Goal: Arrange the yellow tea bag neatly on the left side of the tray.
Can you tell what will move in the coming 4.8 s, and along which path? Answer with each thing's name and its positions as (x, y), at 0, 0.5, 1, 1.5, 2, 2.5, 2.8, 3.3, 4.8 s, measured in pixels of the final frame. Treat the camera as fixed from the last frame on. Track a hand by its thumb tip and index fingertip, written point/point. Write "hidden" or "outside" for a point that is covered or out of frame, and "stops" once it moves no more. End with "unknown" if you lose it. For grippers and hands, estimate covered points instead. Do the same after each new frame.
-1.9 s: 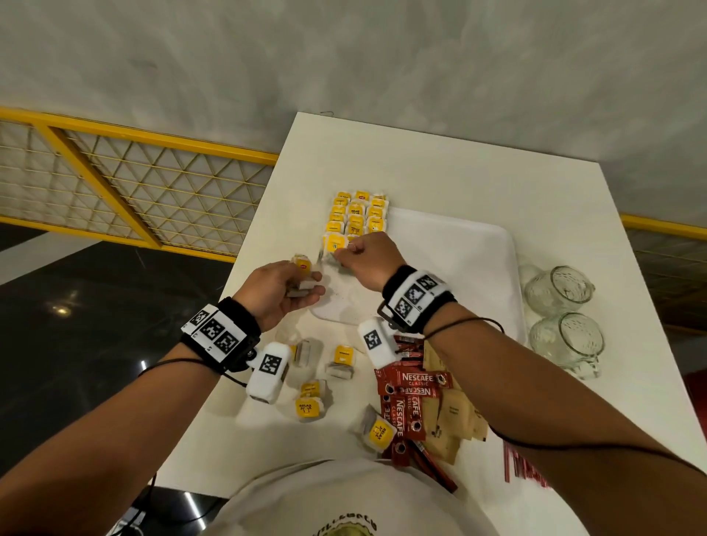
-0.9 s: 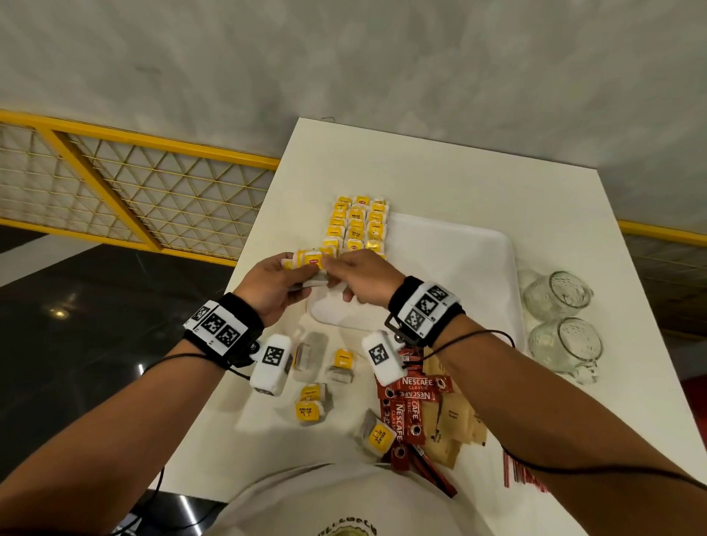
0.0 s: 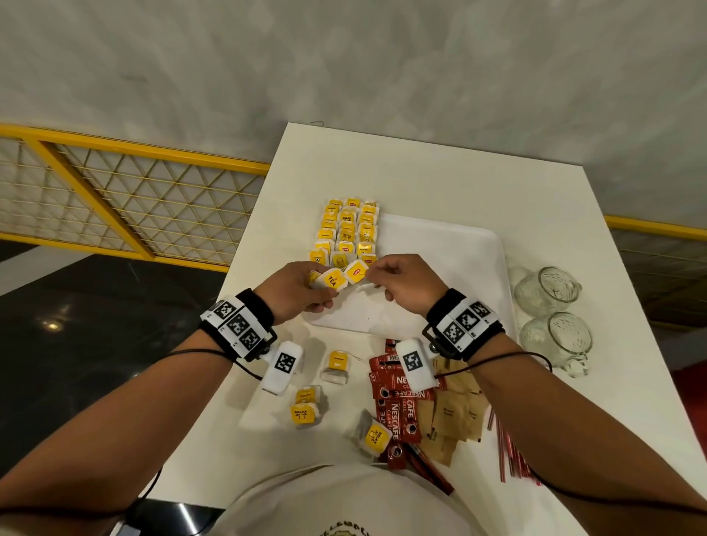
yellow tea bag: (356, 271) (369, 257) (361, 277) (373, 272) (370, 278) (378, 269) (373, 267) (365, 274) (361, 272)
yellow tea bag: (333, 280) (341, 264) (340, 266) (342, 269) (343, 264) (342, 265) (343, 266) stops
yellow tea bag: (315, 276) (324, 274) (325, 266) (322, 280) hidden hidden hidden hidden (320, 266)
left hand: (334, 291)/(336, 282) (330, 289)/(331, 281) (344, 275)/(346, 271) (330, 275)/(342, 259) (347, 263)/(348, 266) (344, 264)/(341, 266) (343, 268)/(336, 273) (343, 269)/(337, 273) (330, 280)/(329, 276)
right hand: (371, 272)/(367, 277) (383, 258)/(380, 262) (374, 276)/(372, 281) (386, 272)/(386, 278) (379, 281)/(381, 285) (389, 275)/(389, 277) (381, 270)/(382, 276) (374, 282)/(374, 293) (362, 292)/(371, 293)

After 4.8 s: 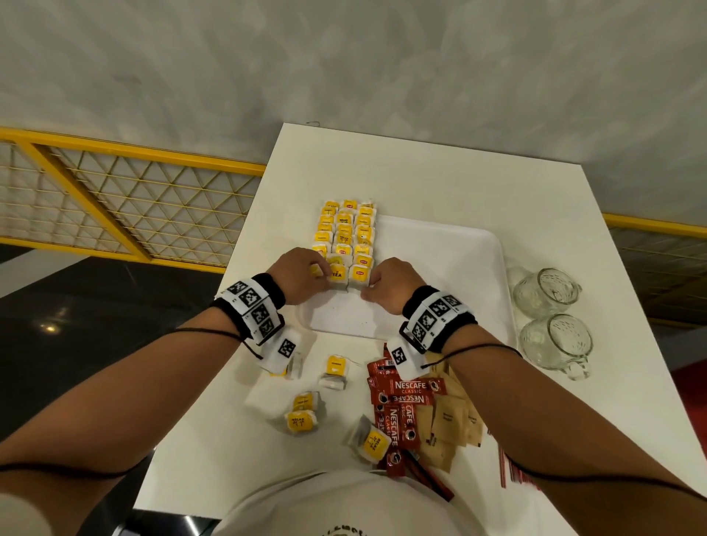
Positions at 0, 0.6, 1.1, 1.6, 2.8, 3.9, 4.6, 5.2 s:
yellow tea bag: (317, 270) (327, 286) (326, 280) (313, 275) stops
yellow tea bag: (280, 367) (280, 367) (280, 367) (280, 367) (284, 368) (322, 355) hidden hidden
yellow tea bag: (335, 369) (335, 369) (335, 369) (335, 369) (333, 359) (326, 321) hidden hidden
yellow tea bag: (300, 420) (300, 420) (300, 420) (300, 420) (300, 420) (300, 420) (304, 419) (311, 365)
yellow tea bag: (374, 443) (374, 443) (374, 443) (374, 443) (374, 443) (374, 443) (372, 444) (350, 366)
left hand: (327, 284)/(327, 279) (335, 299)/(338, 263) (321, 287)/(313, 297) (285, 328)/(284, 328) (287, 377)/(293, 347) (324, 339)/(348, 335) (306, 437)/(318, 388) (321, 386)/(317, 373)
right hand: (360, 295)/(369, 296) (338, 285)/(339, 286) (331, 289)/(338, 300) (323, 279)/(329, 297) (331, 369)/(344, 370) (328, 346)/(333, 345) (361, 443)/(344, 415) (352, 356)/(359, 352)

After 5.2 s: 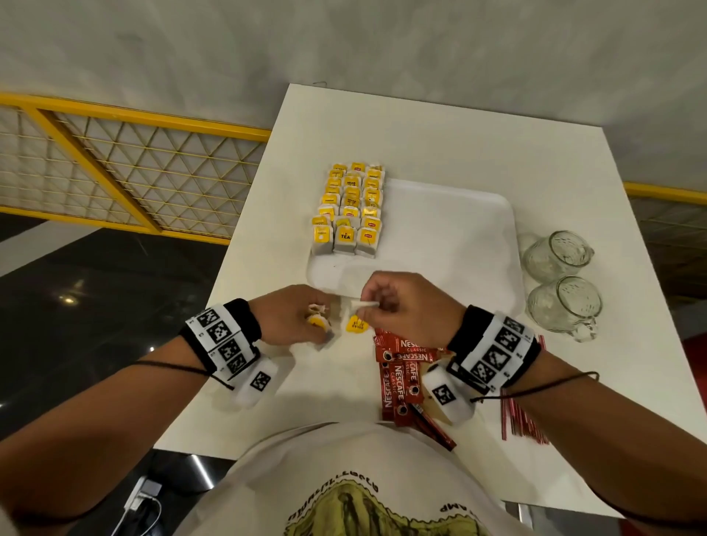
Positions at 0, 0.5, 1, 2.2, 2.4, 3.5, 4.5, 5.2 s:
yellow tea bag: hidden hidden hidden hidden hidden (343, 276) (360, 253) (342, 253)
yellow tea bag: (318, 322) (330, 297) (329, 275) (325, 278) (320, 276) (320, 270) (315, 254) (316, 254)
yellow tea bag: (357, 320) (374, 296) (375, 272) (369, 260) (368, 247) (367, 244) hidden hidden
left hand: (328, 342)/(324, 329) (343, 286)/(350, 293) (355, 269)/(357, 279) (344, 256)/(344, 272) (334, 251)/(335, 266) (345, 261)/(350, 268) (313, 252)/(312, 260) (313, 250)/(312, 259)
right hand: (359, 312)/(365, 308) (364, 287)/(354, 265) (363, 281)/(358, 247) (367, 268)/(384, 279) (369, 255)/(378, 256) (344, 283)/(345, 274) (366, 254)/(371, 258) (352, 243)/(351, 240)

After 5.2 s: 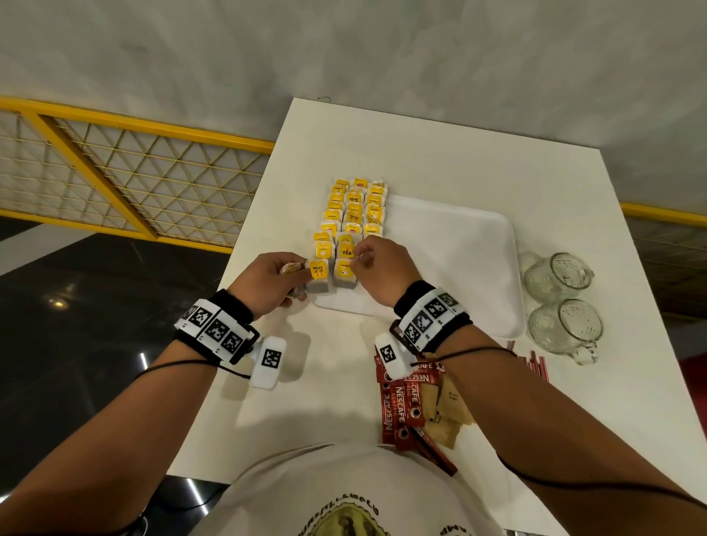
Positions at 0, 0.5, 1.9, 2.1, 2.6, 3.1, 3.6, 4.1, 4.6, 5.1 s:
yellow tea bag: hidden hidden hidden hidden hidden (330, 265) (330, 258) (332, 259) (325, 260) (312, 273)
yellow tea bag: (318, 271) (332, 276) hidden hidden hidden hidden hidden hidden hidden hidden
left hand: (315, 268)/(313, 276) (326, 278)/(329, 283) (324, 282)/(330, 273) (327, 276)/(333, 275) (329, 281)/(342, 259) (351, 287)/(359, 255) (358, 270)/(358, 265) (363, 268)/(360, 266) (333, 263)/(346, 257) (339, 279)/(344, 276)
right hand: (355, 261)/(353, 257) (336, 277)/(332, 277) (351, 278)/(350, 275) (345, 280)/(344, 283) (365, 280)/(364, 278) (355, 278)/(353, 281) (372, 278)/(375, 262) (363, 283)/(366, 257) (373, 284)/(381, 286) (371, 281)/(388, 274)

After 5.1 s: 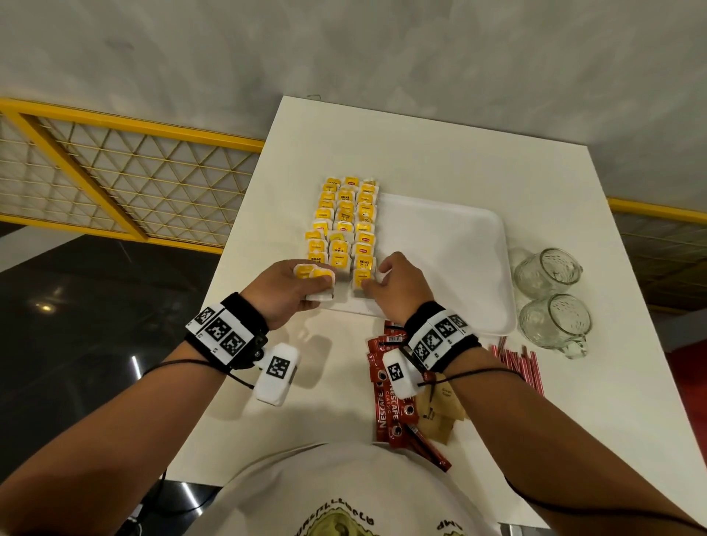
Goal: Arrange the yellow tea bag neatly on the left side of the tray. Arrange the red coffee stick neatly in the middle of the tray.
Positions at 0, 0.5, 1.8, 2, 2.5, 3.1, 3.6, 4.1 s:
yellow tea bag: (304, 272) (307, 269) (312, 267) (320, 268) (318, 276) hidden hidden (315, 278)
yellow tea bag: (321, 279) (332, 277) hidden hidden (340, 276) (341, 274) (340, 277) (338, 279)
left hand: (331, 278)/(336, 275) (339, 275)/(336, 271) (314, 274)/(313, 275) (318, 277)/(308, 281) (310, 275)/(304, 262) (328, 289)/(337, 277) (333, 294)/(338, 289) (403, 388)/(400, 339)
right hand: (363, 280)/(380, 272) (341, 295)/(344, 301) (324, 263)/(325, 262) (335, 257)/(332, 261) (360, 291)/(363, 288) (354, 288)/(355, 282) (369, 273)/(358, 267) (419, 362)/(412, 329)

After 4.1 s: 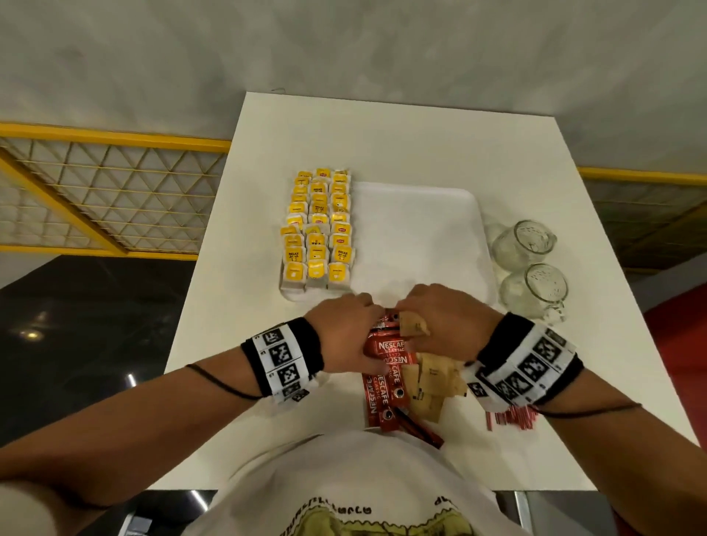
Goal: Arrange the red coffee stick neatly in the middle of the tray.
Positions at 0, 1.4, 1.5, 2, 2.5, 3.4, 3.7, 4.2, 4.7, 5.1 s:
red Nescafe coffee stick: hidden hidden hidden hidden hidden (367, 280) (363, 270) (376, 211) (376, 190) (372, 190)
bunch of red coffee sticks: (387, 328) (369, 333) (369, 334) (381, 335) (384, 319) (342, 274) (328, 261) (325, 246) (316, 230) (305, 227)
red Nescafe coffee stick: hidden (397, 308) (411, 291) (442, 331) (446, 318) (423, 288) (415, 278) (428, 223) (409, 176) (407, 173)
red Nescafe coffee stick: (398, 381) (354, 366) (352, 359) stops
red Nescafe coffee stick: (384, 398) (360, 400) stops
left hand: (390, 372)/(384, 325) (338, 330)/(334, 325) (336, 330)/(334, 322) (367, 346)/(370, 327) (368, 325)/(357, 328) (379, 289)/(372, 299) (359, 271)/(360, 275) (359, 258)/(352, 253) (341, 248)/(341, 240) (332, 245)/(330, 246)
right hand: (404, 345)/(395, 314) (394, 320)/(405, 319) (401, 304)/(408, 304) (448, 342)/(434, 335) (428, 328)/(428, 323) (374, 303)/(379, 295) (390, 275)/(383, 274) (405, 226)/(397, 234) (399, 184)/(402, 194) (390, 187)/(403, 196)

